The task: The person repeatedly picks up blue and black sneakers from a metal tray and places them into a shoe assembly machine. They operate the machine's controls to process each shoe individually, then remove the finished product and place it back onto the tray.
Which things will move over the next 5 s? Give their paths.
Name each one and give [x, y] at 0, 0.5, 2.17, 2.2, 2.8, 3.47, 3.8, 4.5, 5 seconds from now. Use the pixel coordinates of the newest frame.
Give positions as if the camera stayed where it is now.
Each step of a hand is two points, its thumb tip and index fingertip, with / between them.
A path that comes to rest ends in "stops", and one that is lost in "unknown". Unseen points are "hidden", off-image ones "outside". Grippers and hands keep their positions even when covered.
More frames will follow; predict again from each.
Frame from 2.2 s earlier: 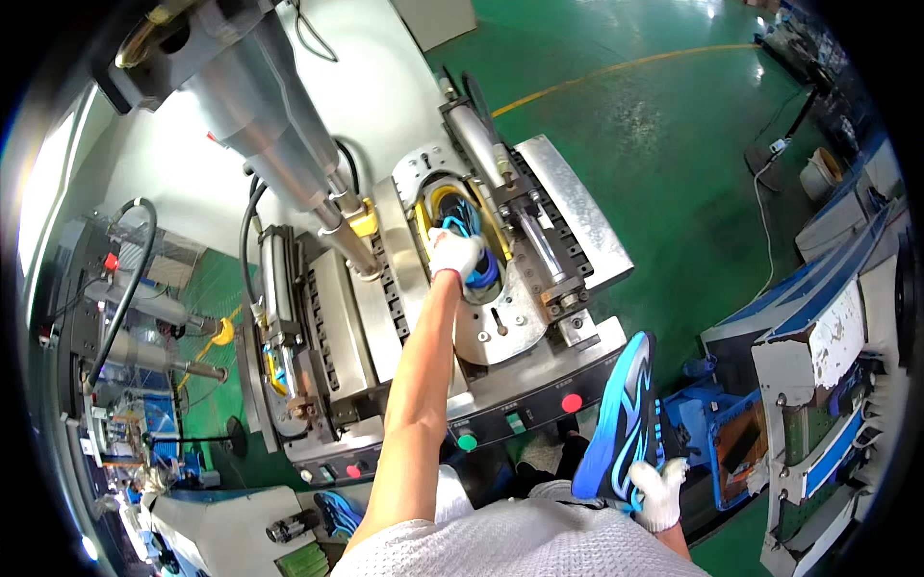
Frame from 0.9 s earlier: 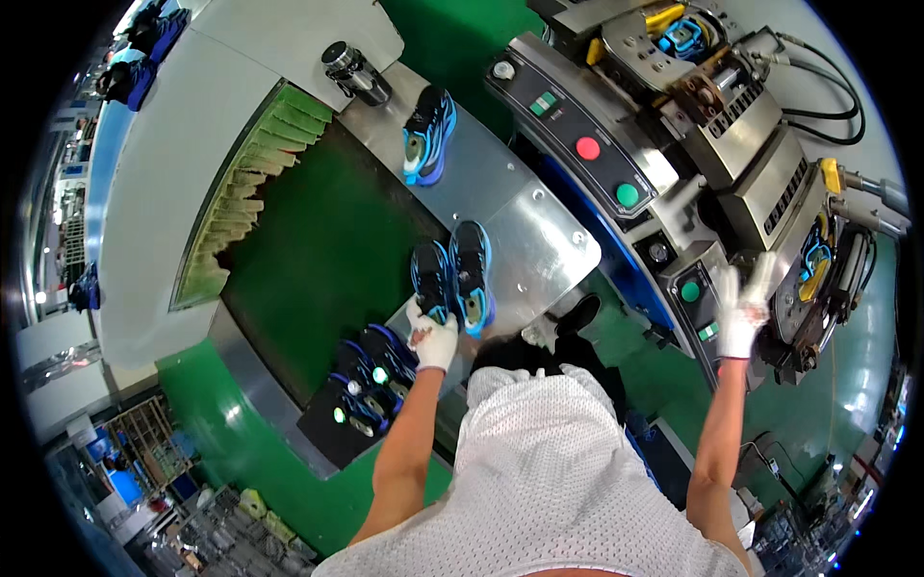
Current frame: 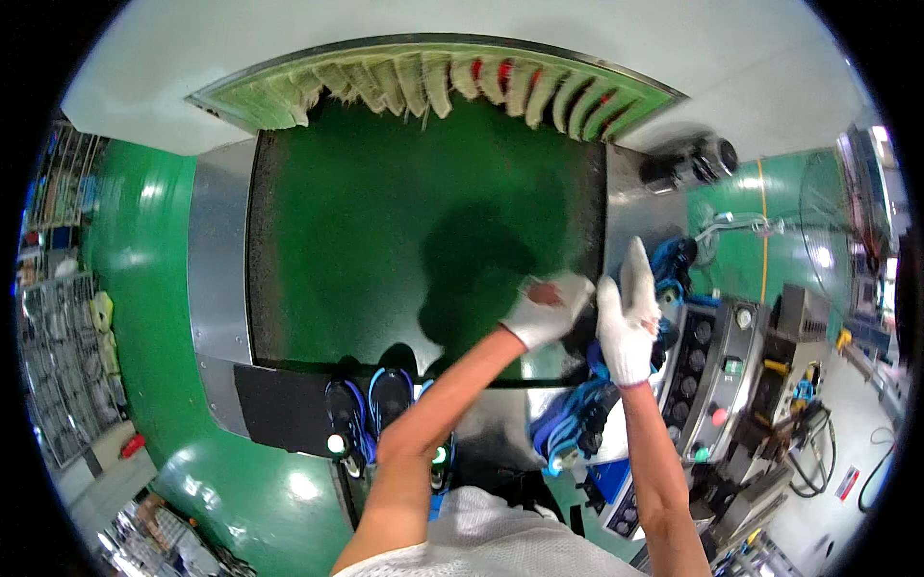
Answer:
blue and black sneaker: [602, 356] [602, 356] [602, 356] [602, 356] [602, 356] [602, 356] [602, 356] [640, 331] [582, 560]
blue and black sneaker: [804, 389] [804, 389] [804, 389] [804, 389] [790, 382] [670, 440] [623, 421] [605, 527] outside
left hand: [590, 304]/[590, 294] [395, 47]/[388, 47] [599, 327]/[606, 293] [636, 344]/[644, 311] [788, 393]/[801, 363] [658, 455]/[664, 428] [599, 455]/[612, 426] [634, 342]/[615, 291] [572, 565]/[591, 527]
right hand: [612, 286]/[647, 253] [482, 223]/[492, 190] [662, 496]/[659, 475] [667, 501]/[664, 479] [695, 541]/[701, 513] [663, 501]/[657, 476] [610, 439]/[610, 427] [597, 542]/[599, 530] outside

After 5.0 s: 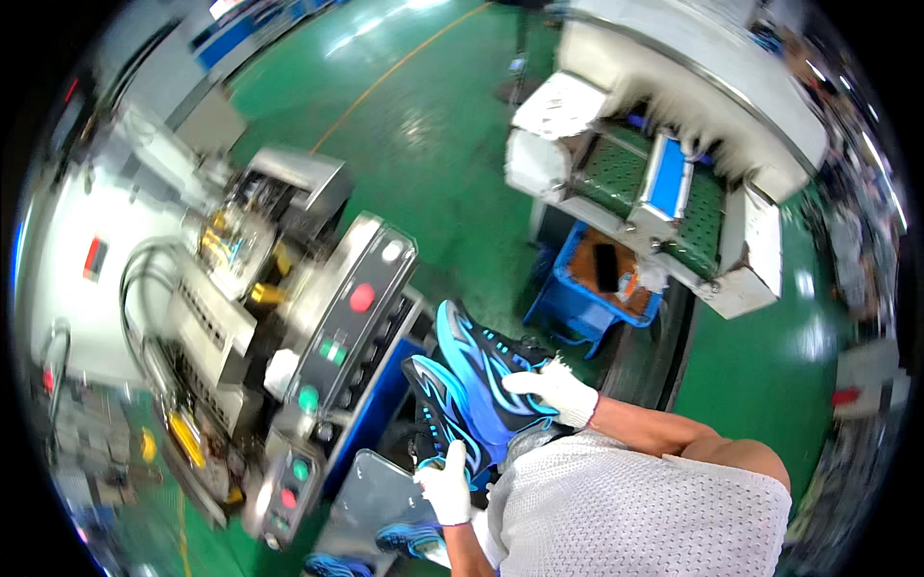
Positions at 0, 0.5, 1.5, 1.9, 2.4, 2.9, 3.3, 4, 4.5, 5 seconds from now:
blue and black sneaker: [225, 248] [225, 248] [225, 248] [225, 248] [225, 248] [225, 248] [225, 248] [292, 210] [309, 363] [388, 503]
blue and black sneaker: [445, 418] [643, 153] [651, 132] stops
blue and black sneaker: [494, 375] [719, 208] [720, 175] stops
left hand: [456, 449]/[423, 467] [644, 179]/[617, 146] [372, 475]/[369, 446] [399, 493]/[350, 473] [353, 512]/[359, 475] [404, 519]/[401, 489] [453, 497]/[433, 479] [473, 511]/[488, 505] [463, 569]/outside [423, 529]/[394, 549]
right hand: [511, 383]/[516, 385] [712, 214]/[724, 221] [367, 455]/[375, 452] [322, 443]/[337, 444] [345, 480]/[360, 470] [348, 460]/[366, 450] [343, 467]/[360, 457] [276, 216]/[283, 200] [301, 361]/[292, 335] [411, 506]/[400, 480]

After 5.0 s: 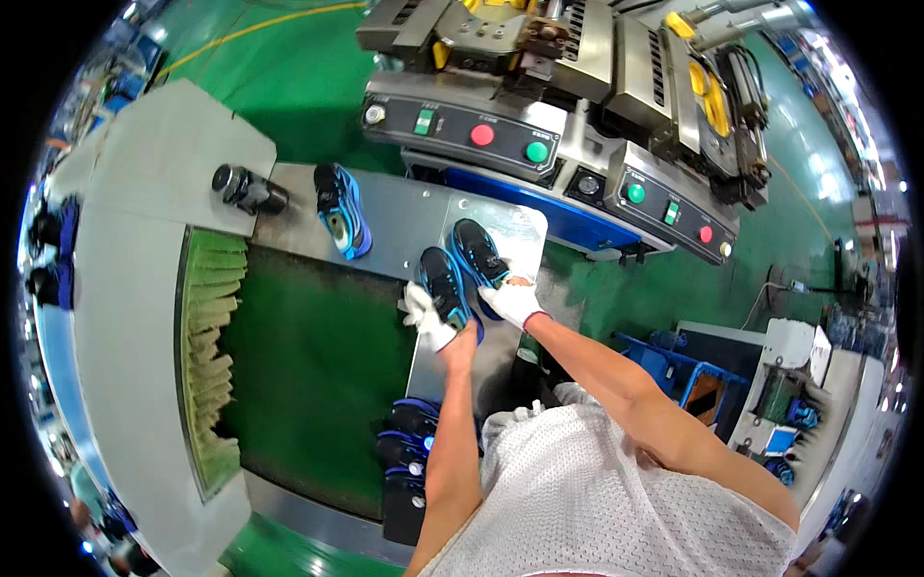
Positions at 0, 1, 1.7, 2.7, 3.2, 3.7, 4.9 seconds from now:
blue and black sneaker: [481, 263] [761, 474] [769, 477] [769, 477] [769, 477] [769, 477] hidden
blue and black sneaker: [448, 293] [796, 408] [796, 411] [796, 411] [796, 411] [796, 411] hidden
left hand: [468, 315]/[427, 289] [781, 405]/[803, 390] [764, 334]/[757, 319] [667, 345]/[658, 356] [675, 340]/[664, 341] [632, 431]/[650, 433] [627, 362]/[622, 356]
right hand: [485, 290]/[505, 267] [757, 465]/[749, 487] [753, 343]/[750, 323] [688, 401]/[687, 387] [669, 418]/[669, 414] [627, 421]/[623, 423] [578, 391]/[578, 393]

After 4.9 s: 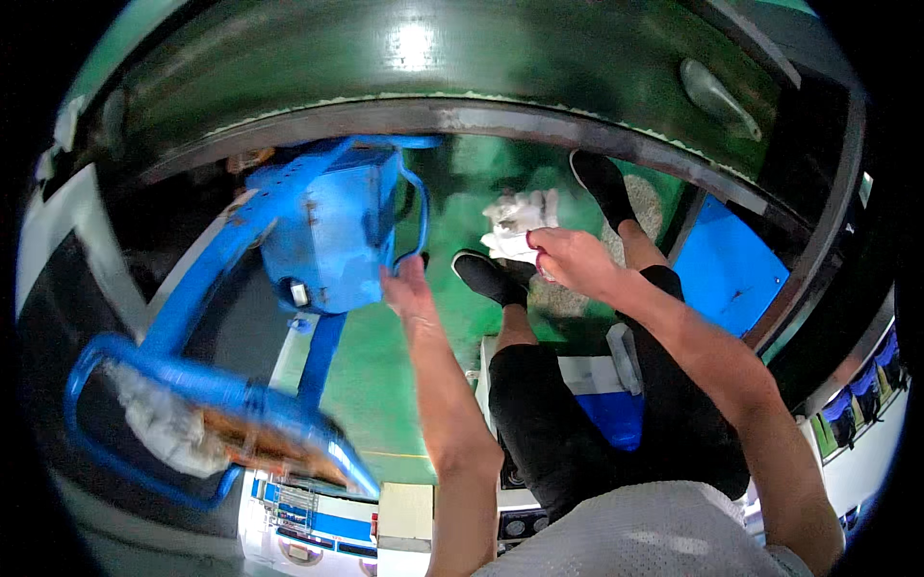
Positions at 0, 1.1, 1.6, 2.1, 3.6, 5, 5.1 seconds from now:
left hand: [381, 266]/[385, 257] [463, 308]/[474, 300] [537, 447]/[533, 430] unknown
right hand: [543, 257]/[537, 246] [521, 234]/[525, 220] [688, 395]/[686, 374] unknown

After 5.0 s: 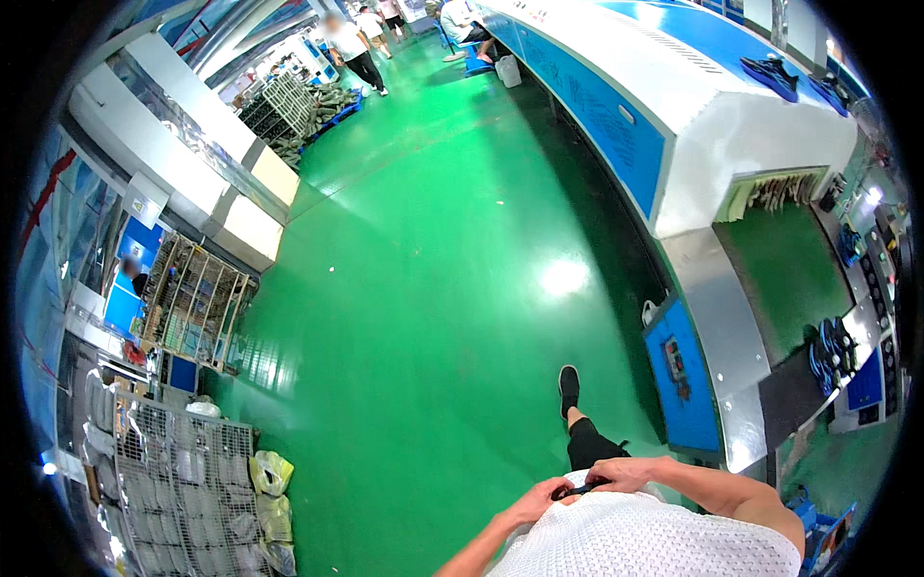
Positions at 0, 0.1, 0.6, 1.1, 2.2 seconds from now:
left hand: [575, 497]/[574, 489] [566, 465]/[564, 460] [545, 351]/[548, 349] [508, 284]/[515, 282] [554, 155]/[560, 159]
right hand: [592, 494]/[590, 485] [579, 461]/[578, 454] [553, 348]/[555, 349] [511, 274]/[516, 277] [562, 196]/[570, 211]

